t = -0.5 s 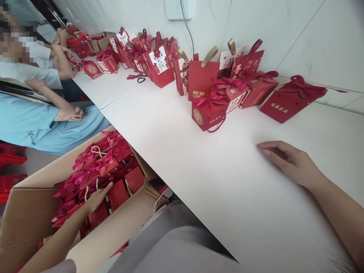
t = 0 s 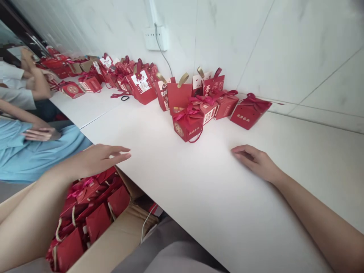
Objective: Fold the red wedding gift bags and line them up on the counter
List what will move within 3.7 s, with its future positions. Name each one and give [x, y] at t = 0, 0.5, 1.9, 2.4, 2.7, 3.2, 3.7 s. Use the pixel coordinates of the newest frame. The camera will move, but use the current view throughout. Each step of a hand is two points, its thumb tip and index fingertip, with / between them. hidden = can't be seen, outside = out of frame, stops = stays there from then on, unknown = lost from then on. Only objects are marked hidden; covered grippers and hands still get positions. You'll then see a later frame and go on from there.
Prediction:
red gift box with ribbon bow and cord handle: [188, 124] hidden [251, 150] [250, 151] [252, 151] [251, 150] [257, 151]
right hand: [237, 155]/[234, 152] [238, 150]/[232, 148] [283, 163]/[272, 160] [272, 169]/[270, 178] [276, 170]/[257, 169] [284, 141]/[270, 144] [300, 143]/[288, 154]

